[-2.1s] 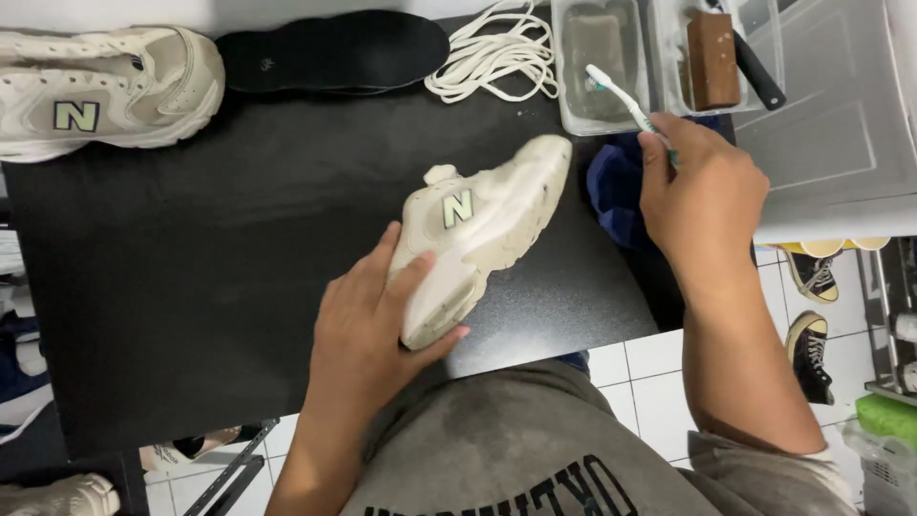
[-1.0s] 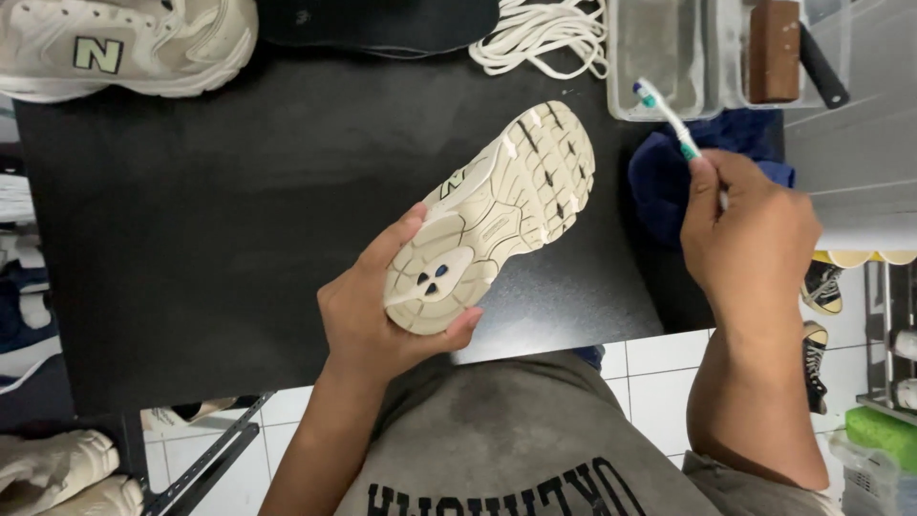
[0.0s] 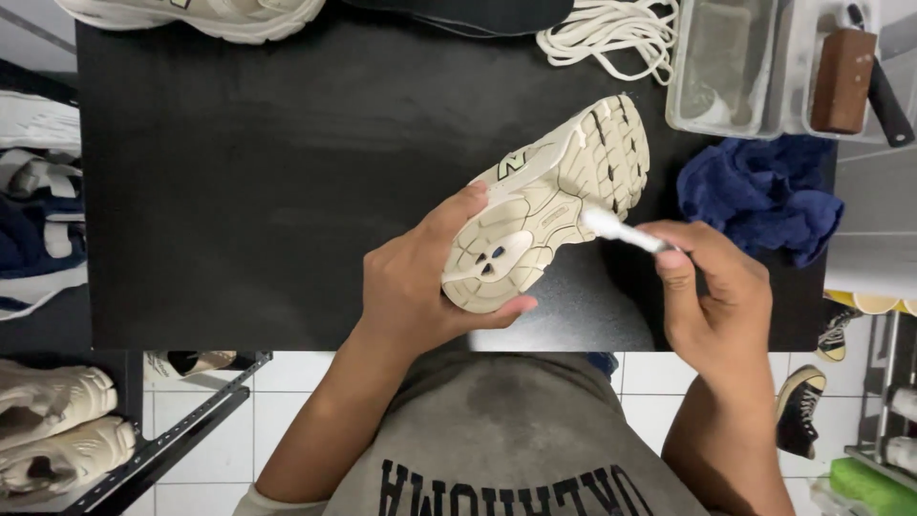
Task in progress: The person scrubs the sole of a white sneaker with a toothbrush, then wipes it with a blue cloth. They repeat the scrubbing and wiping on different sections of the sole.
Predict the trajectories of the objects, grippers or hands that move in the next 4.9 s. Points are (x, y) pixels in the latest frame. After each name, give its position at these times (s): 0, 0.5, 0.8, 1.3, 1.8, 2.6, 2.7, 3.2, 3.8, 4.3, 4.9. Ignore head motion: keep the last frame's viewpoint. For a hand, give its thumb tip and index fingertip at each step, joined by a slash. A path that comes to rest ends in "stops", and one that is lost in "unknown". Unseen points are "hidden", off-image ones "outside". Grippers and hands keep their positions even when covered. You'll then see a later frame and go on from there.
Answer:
white and teal toothbrush: (648, 242) (563, 250) (582, 234) (577, 248) (557, 256) (578, 264) (546, 276) (570, 265) (582, 284) (590, 284) (598, 271)
left hand: (536, 294)/(478, 196) (540, 297)/(482, 203) (541, 295)/(481, 203) (540, 294)/(480, 202) (538, 296)/(479, 195) (539, 296)/(492, 207) (536, 297)/(491, 203) (533, 294)/(485, 203) (543, 296)/(477, 190) (529, 293)/(477, 195) (522, 281)/(466, 190)
right hand: (663, 249)/(639, 236) (603, 241)/(585, 268) (610, 228)/(609, 231) (605, 240)/(611, 247) (574, 253)/(588, 252) (601, 256)/(620, 271) (577, 275)/(567, 282) (606, 264)/(591, 278) (599, 290)/(593, 299) (607, 290)/(602, 297) (614, 280)/(605, 286)

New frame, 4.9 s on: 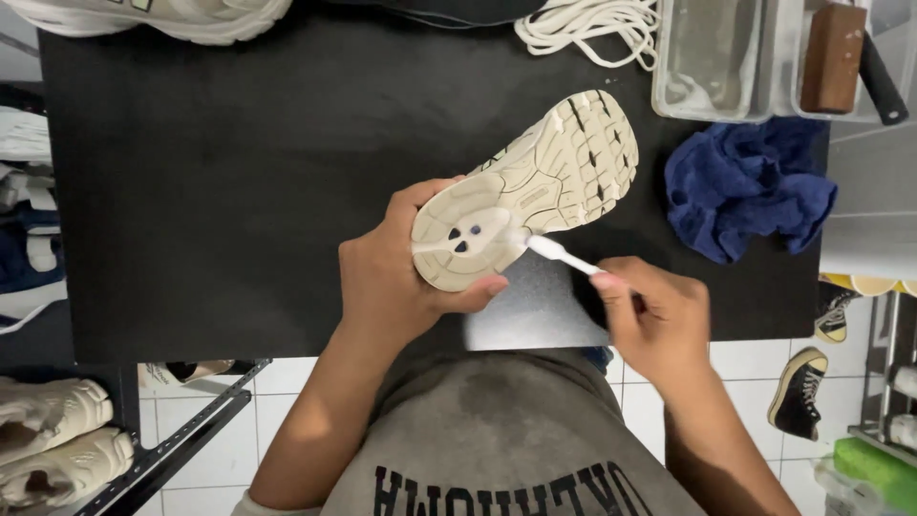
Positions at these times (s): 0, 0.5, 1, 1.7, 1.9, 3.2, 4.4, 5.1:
white and teal toothbrush: (586, 267) (543, 292) (492, 295) (570, 245) (565, 253) (568, 278) (544, 260) (541, 246)
left hand: (507, 281)/(447, 189) (514, 296)/(451, 192) (512, 340)/(455, 196) (517, 301)/(461, 196) (520, 296)/(463, 196) (508, 276)/(448, 194) (524, 293)/(457, 196) (524, 296)/(456, 196)
right hand: (602, 275)/(594, 281) (580, 304)/(558, 316) (521, 302)/(523, 303) (588, 249)/(598, 258) (591, 266)/(585, 281) (581, 303)/(578, 308) (553, 260)/(561, 293) (566, 264)/(570, 274)

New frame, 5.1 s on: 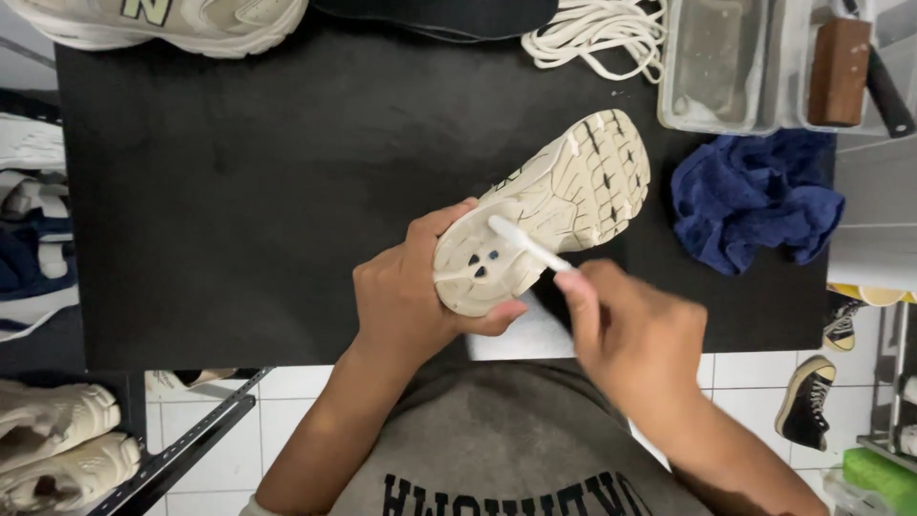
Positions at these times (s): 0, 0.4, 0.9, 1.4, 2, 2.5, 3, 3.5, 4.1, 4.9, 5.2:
white and teal toothbrush: (547, 258) (519, 294) (542, 302) (582, 277) (574, 243) (593, 269) (595, 281) (617, 218) (620, 244) (580, 248) (575, 231)
left hand: (530, 308)/(463, 209) (531, 315)/(464, 210) (531, 325)/(462, 209) (528, 310)/(463, 205) (527, 308)/(471, 213) (525, 290)/(462, 210) (513, 287)/(455, 213) (525, 303)/(466, 214) stops
right hand: (572, 276)/(576, 286) (537, 310)/(565, 307) (563, 309)/(574, 305) (602, 296)/(597, 300) (584, 264)/(605, 285) (608, 292)/(606, 291) (610, 307)/(608, 312) (631, 237)/(647, 257) (631, 270)/(638, 290) (608, 261)/(609, 279) (610, 237)/(595, 246)

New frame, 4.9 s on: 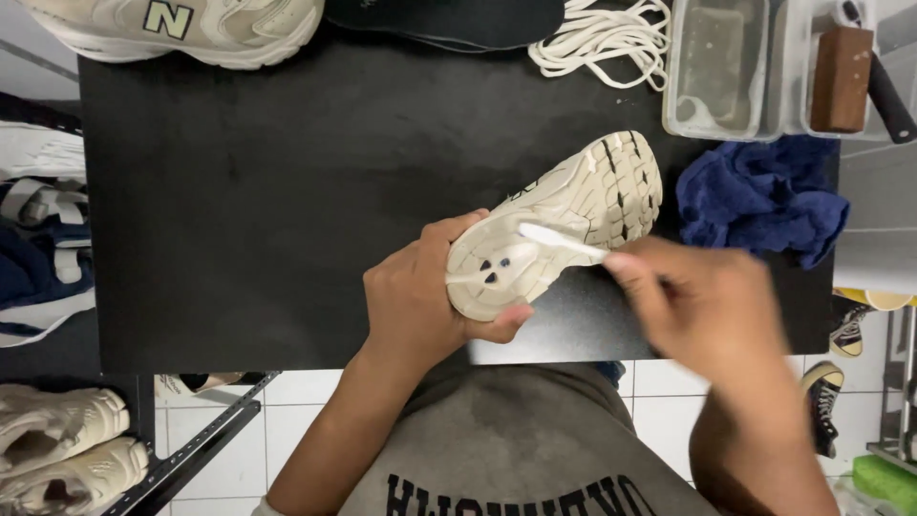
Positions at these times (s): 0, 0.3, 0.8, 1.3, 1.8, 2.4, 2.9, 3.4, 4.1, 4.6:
white sneaker: (555, 224) (553, 222) (543, 221) (538, 224) (543, 230) (547, 220) (550, 215) (539, 208) (549, 211) (551, 216)
white and teal toothbrush: (587, 251) (582, 234) (529, 240) (504, 263) (533, 227) (613, 231) (579, 245) (578, 285) (551, 286) (575, 299)
left hand: (534, 306)/(475, 217) (534, 307)/(476, 217) (530, 301)/(475, 219) (529, 306)/(477, 216) (531, 301)/(478, 217) (527, 295)/(470, 217) (529, 297)/(460, 217) (514, 280)/(450, 216) (527, 297)/(460, 221) (540, 319)/(470, 222)
right hand: (615, 264)/(616, 282) (618, 240)/(603, 249) (550, 231)/(593, 243) (530, 247)/(572, 248) (562, 210)/(593, 225) (639, 239)/(637, 260) (600, 268)/(610, 282) (595, 309)/(589, 309) (574, 302)/(579, 310) (598, 311)/(612, 321)

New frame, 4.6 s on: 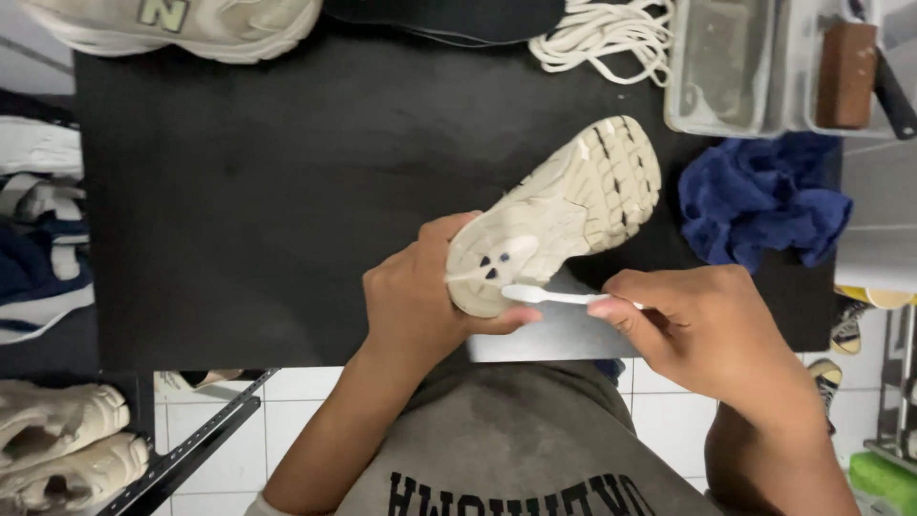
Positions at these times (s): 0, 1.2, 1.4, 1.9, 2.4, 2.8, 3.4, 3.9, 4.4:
white and teal toothbrush: (576, 298) (581, 270) (564, 260) (541, 259) (583, 233) (575, 256) (589, 250) (578, 283) (576, 279)
left hand: (541, 318)/(471, 220) (538, 310)/(474, 220) (533, 307)/(476, 218) (536, 302)/(467, 214) (538, 301)/(468, 213) (537, 304)/(476, 213) (534, 301)/(465, 215) (517, 276)/(453, 215) (518, 276)/(449, 215)
right hand: (600, 311)/(614, 320) (606, 276)/(645, 308) (585, 269)/(592, 277) (553, 262)/(603, 266) (605, 234)/(653, 254) (596, 268)/(609, 279) (602, 272)/(619, 290) (594, 311)/(596, 315) (587, 307)/(588, 315)

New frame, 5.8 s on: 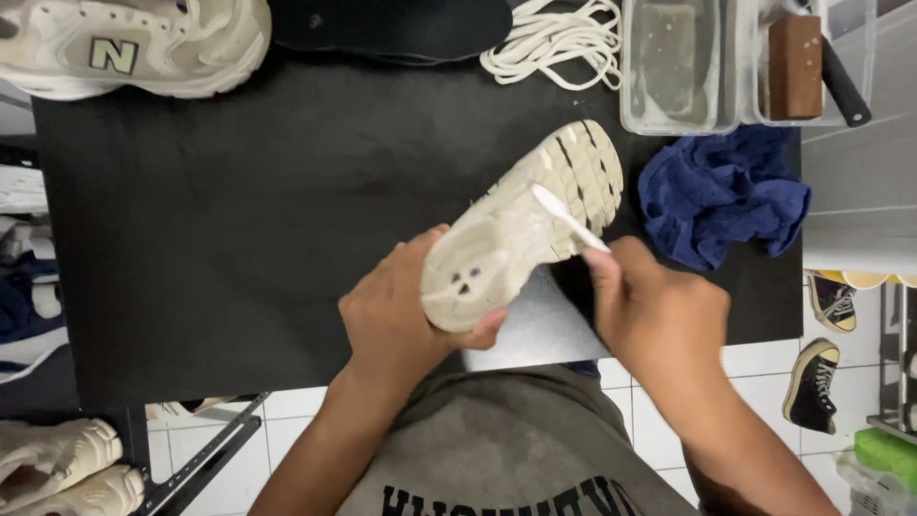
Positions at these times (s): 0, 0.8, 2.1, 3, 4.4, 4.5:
white sneaker: (523, 225) (513, 222) (519, 220) (516, 227) (497, 245) (500, 242)
white and teal toothbrush: (583, 234) (582, 259) (567, 239) (804, 103) (707, 118) (707, 118)
blue cloth: (722, 195) (722, 195) (722, 195) (722, 195) (476, 233) (475, 230)
left hand: (507, 310)/(438, 233) (493, 301)/(426, 235) (501, 303)/(437, 234) (496, 312)/(423, 242) (493, 313)/(417, 244) (501, 309)/(428, 243)
right hand: (598, 254)/(612, 277) (595, 287)/(607, 303) (579, 260)/(604, 288) (819, 119)/(838, 111) (446, 282)/(437, 205) (477, 267)/(452, 218)

